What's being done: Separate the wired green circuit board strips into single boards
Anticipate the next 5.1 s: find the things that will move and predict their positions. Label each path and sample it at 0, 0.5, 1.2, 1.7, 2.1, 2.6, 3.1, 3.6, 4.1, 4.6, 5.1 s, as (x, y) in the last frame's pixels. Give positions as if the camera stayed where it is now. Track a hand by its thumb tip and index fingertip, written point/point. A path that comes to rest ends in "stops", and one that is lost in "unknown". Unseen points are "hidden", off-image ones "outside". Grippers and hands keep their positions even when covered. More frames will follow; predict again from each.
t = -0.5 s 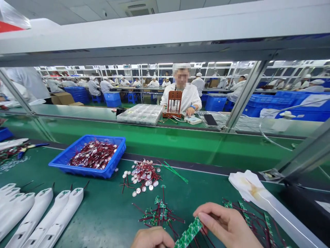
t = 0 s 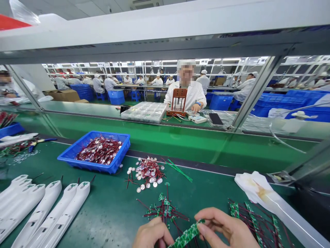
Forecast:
wired green circuit board strip: (178, 230) (166, 229) (168, 228) (167, 231) (167, 228) (167, 229) (162, 225) (168, 228) (168, 222) (164, 227) (161, 224)

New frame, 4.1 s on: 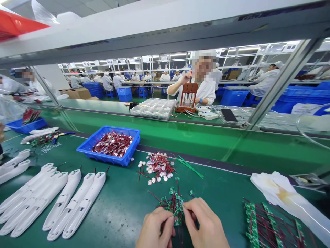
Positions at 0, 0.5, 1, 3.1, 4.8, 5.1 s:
wired green circuit board strip: (250, 223) (250, 223) (250, 223) outside (189, 219) (216, 247)
left hand: (175, 212)/(172, 233) (172, 212)/(173, 235) (172, 210)/(173, 218) (256, 229)/(245, 220) (202, 214)/(193, 209) (222, 235)/(216, 236)
right hand: (188, 206)/(184, 213) (184, 213)/(182, 222) (180, 214)/(177, 221) outside/(245, 223) unknown

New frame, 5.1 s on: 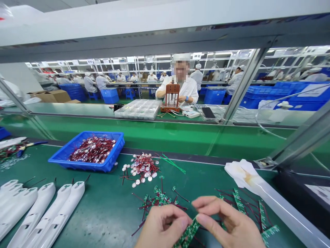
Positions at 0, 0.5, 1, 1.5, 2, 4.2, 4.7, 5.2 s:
wired green circuit board strip: (188, 234) (172, 228) (162, 222) (164, 224) (162, 219) (159, 216) (161, 216) (162, 217)
left hand: (194, 222)/(191, 225) (173, 243)/(176, 230) (160, 237)/(158, 243) (158, 232)/(162, 242) (159, 227)/(163, 217) (160, 221)/(163, 229) unknown

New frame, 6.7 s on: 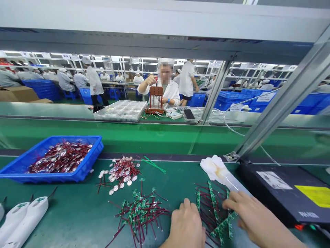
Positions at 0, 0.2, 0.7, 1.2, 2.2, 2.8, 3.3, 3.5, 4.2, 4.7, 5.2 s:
wired green circuit board strip: (199, 205) (200, 205) (182, 178) (174, 197) (147, 210) (131, 215) (129, 215) (123, 217) (118, 219) (119, 214) (113, 210)
wired green circuit board strip: (228, 207) (235, 220) (227, 183) (189, 226) (158, 212) (146, 216) (143, 215) (140, 218) (135, 220) (137, 215) (134, 211)
wired green circuit board strip: (223, 225) (230, 229) (236, 235) stops
left hand: (200, 227)/(195, 214) (191, 218)/(191, 210) (176, 184)/(174, 185) (173, 194)/(172, 199) (147, 221)/(151, 236) (136, 226)/(140, 238) (138, 225)/(141, 238) (137, 223)/(140, 236) (138, 219)/(141, 203) (136, 217)/(130, 228) (131, 216)/(130, 224)
right hand: (239, 209)/(228, 210) (242, 216)/(235, 218) (234, 195)/(233, 193) (190, 219)/(189, 220) (169, 197)/(170, 201) (156, 193)/(152, 194) (155, 197)/(149, 203) (148, 205)/(144, 205) (147, 208)/(145, 212) (150, 204)/(150, 209) (143, 206)/(140, 202)

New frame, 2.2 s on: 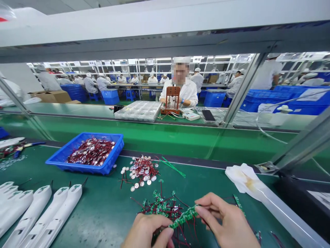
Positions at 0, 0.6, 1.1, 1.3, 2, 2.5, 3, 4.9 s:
wired green circuit board strip: (183, 218) (167, 219) (163, 218) (160, 220) (155, 220) (157, 216) (153, 211) hidden
wired green circuit board strip: (184, 219) (171, 220) (167, 219) (165, 221) (160, 222) (162, 217) (159, 213) hidden
left hand: (171, 225)/(175, 242) (159, 228)/(162, 241) (161, 227)/(164, 241) (160, 225)/(163, 239) (161, 221)/(163, 205) (159, 219)/(153, 229) (154, 216)/(153, 224) unknown
right hand: (194, 205)/(195, 209) (180, 198)/(174, 197) (177, 201)/(170, 206) (171, 209)/(166, 207) (170, 212)/(168, 215) (174, 208)/(173, 213) (166, 208)/(163, 203) unknown

